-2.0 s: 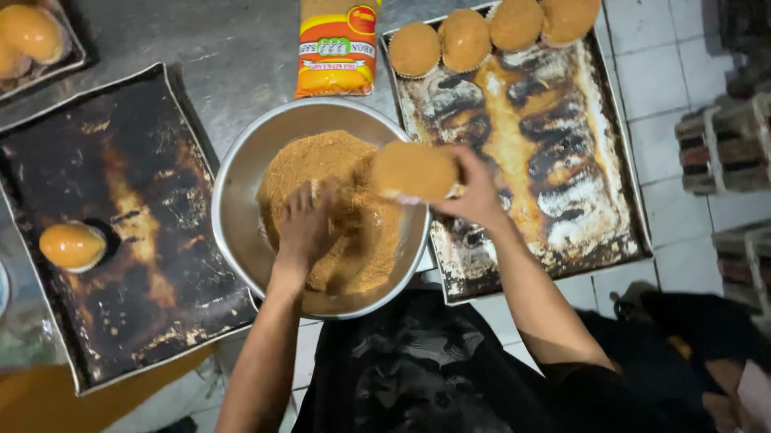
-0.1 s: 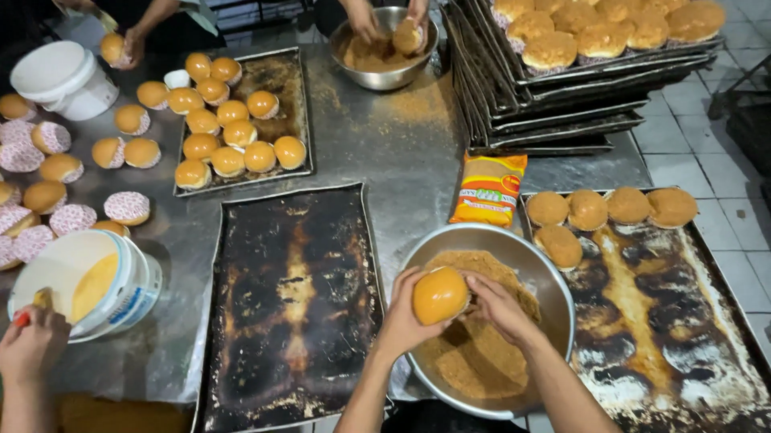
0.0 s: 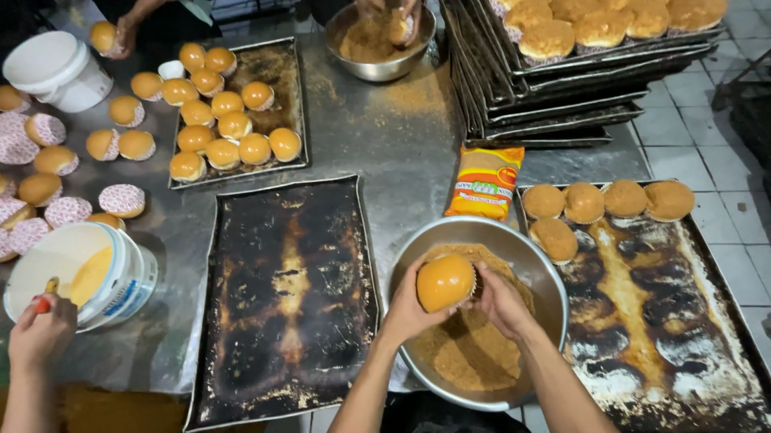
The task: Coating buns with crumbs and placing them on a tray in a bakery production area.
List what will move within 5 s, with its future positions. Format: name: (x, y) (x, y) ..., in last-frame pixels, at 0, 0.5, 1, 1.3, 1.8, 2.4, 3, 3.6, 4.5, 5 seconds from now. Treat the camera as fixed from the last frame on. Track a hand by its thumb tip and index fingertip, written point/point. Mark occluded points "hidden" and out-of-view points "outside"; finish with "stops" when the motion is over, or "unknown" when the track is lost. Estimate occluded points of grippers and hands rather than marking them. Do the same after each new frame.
bun in paper liner: (446, 283) (434, 262) (463, 279) (455, 273) (453, 278) (448, 270) (460, 290) (483, 299) (593, 245) (595, 245)
left hand: (453, 318)/(428, 257) (445, 290)/(412, 247) (468, 305)/(455, 251) (456, 302)/(436, 254) (453, 305)/(437, 257) (461, 296)/(437, 257) (444, 318)/(453, 266) (470, 325)/(471, 268) (483, 335)/(478, 306) (462, 299)/(460, 278)
right hand: (472, 257)/(467, 256) (466, 374)/(468, 339) (478, 273)/(469, 257) (489, 269)/(492, 260) (493, 318)/(487, 308) (474, 268)/(462, 255) (500, 314)/(493, 301) (488, 335)/(500, 269) (583, 269)/(626, 239) (516, 312)/(513, 300)

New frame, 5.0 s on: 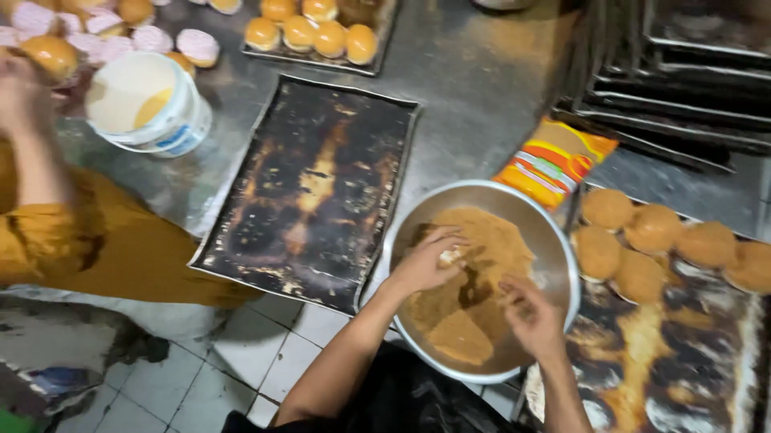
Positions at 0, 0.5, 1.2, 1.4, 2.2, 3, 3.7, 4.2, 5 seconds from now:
bun in paper liner: hidden hidden hidden outside outside outside outside outside (328, 181)
left hand: (462, 264)/(469, 244) (355, 219)/(360, 219) (318, 214)/(318, 225) (316, 235)/(321, 209) (397, 245)/(398, 204) (321, 221)/(324, 201) (282, 213)/(284, 208) (311, 192)/(274, 185) (353, 218)/(312, 170)
right hand: (511, 302)/(514, 289) (449, 270)/(459, 252) (429, 260)/(450, 245) (440, 266)/(475, 246) (421, 286)/(433, 259) (424, 225)/(434, 200) (354, 172)/(353, 159) (439, 206)/(444, 201) (421, 245)/(437, 224)

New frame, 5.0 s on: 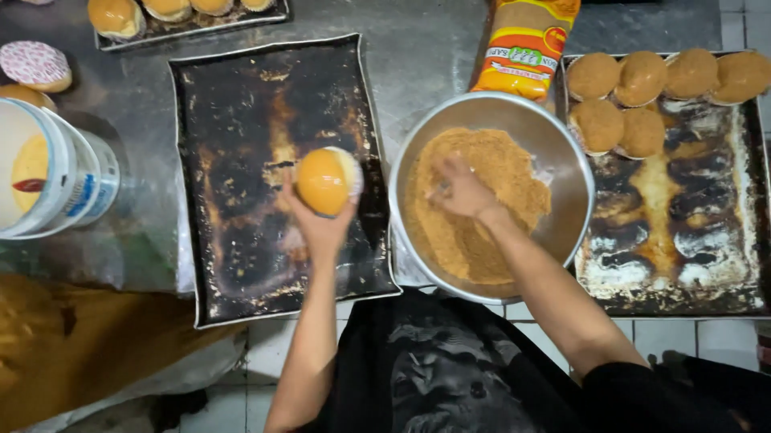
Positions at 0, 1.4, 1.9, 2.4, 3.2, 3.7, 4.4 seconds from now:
bun in paper liner: (328, 180) (526, 200) (520, 207) (496, 169) (488, 187) (477, 178) (484, 179)
left hand: (354, 201)/(286, 171) (473, 226)/(477, 149) (473, 230)/(479, 158) (456, 180)/(440, 153) (443, 174)/(465, 175) (434, 166)/(459, 170) (450, 159)/(454, 157)
right hand: (430, 195)/(434, 166) (502, 241)/(511, 227) (495, 200)/(491, 184) (484, 277)/(478, 251) (522, 184)/(514, 171) (505, 259)/(503, 253) (535, 194)/(540, 161)

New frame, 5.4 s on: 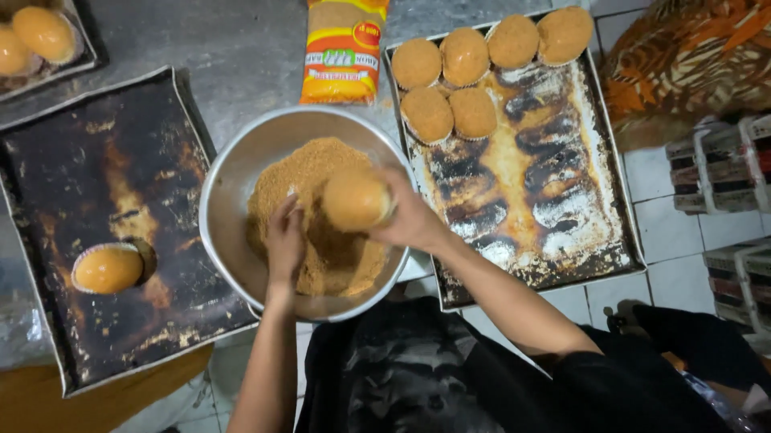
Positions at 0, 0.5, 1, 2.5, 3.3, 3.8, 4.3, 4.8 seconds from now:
bun in paper liner: (357, 200) (535, 98) (514, 92) stops
bun in paper liner: (107, 268) (107, 268) (107, 268) (146, 271) (244, 209) (305, 204) (293, 187) (305, 201)
left hand: (300, 205)/(299, 197) (326, 236)/(315, 207) (198, 255)/(187, 237) (87, 287)/(126, 269) (188, 205)/(229, 188) (270, 189)/(298, 182) (251, 181)/(284, 174) (271, 181)/(303, 187)
right hand: (369, 232)/(374, 171) (516, 121)/(579, 89) (516, 120)/(562, 96) (288, 241)/(297, 212) (332, 254)/(339, 237) (290, 196)/(279, 187) (339, 278)/(332, 260) (332, 200)/(320, 183)

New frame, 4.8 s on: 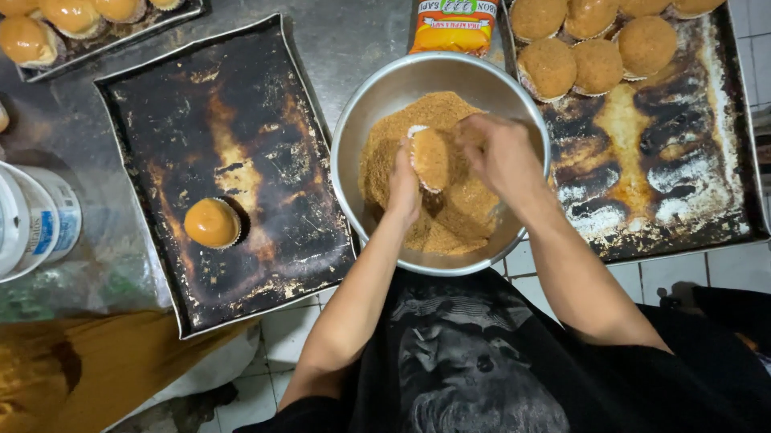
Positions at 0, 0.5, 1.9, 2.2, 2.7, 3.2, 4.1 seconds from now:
bun in paper liner: (429, 159) (418, 166) (402, 159) (412, 170) (430, 171) (532, 147) (700, 39)
left hand: (408, 136)/(422, 145) (393, 147)/(416, 149) (377, 135)/(400, 139) (393, 141)/(413, 145) (411, 137)/(428, 138) (437, 180)/(422, 156) (377, 193)/(364, 173)
right hand: (466, 157)/(456, 139) (478, 162)/(475, 153) (419, 245)/(424, 225) (445, 194)/(439, 183) (416, 215)/(459, 129) (530, 187)/(562, 106) (679, 40)/(732, 23)

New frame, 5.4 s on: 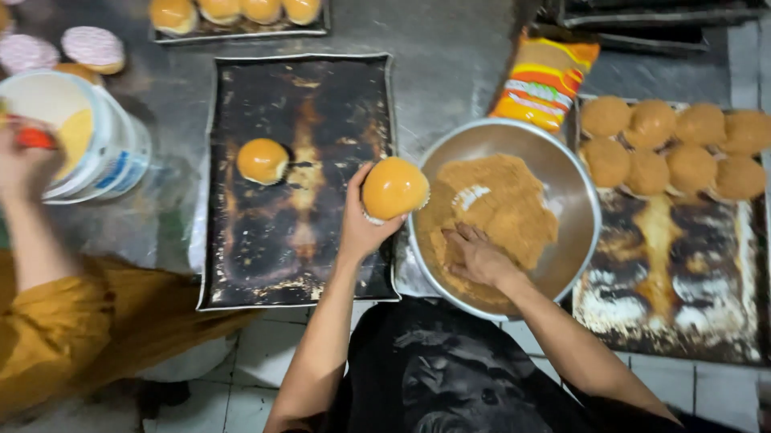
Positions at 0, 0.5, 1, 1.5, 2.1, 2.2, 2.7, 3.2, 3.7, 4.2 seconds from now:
bun in paper liner: (394, 189) (486, 206) (484, 204) (454, 201) (485, 208) (485, 210) (456, 201) (475, 217) (458, 208) (473, 224)
left hand: (404, 218)/(364, 165) (480, 239)/(477, 181) (458, 200)/(447, 173) (414, 190)/(440, 188) (472, 190)/(466, 189) (473, 193)/(464, 192) (429, 182)/(451, 185) (465, 193)/(474, 197) (430, 188)/(455, 196) (464, 195)/(473, 204)
right hand: (447, 270)/(447, 234) (524, 213)/(518, 190) (524, 204)/(510, 192) (488, 228)/(505, 204) (517, 206)/(509, 184) (513, 198)/(505, 182) (470, 282)/(467, 266) (507, 203)/(498, 185) (484, 259)/(489, 253) (520, 218)/(515, 209)

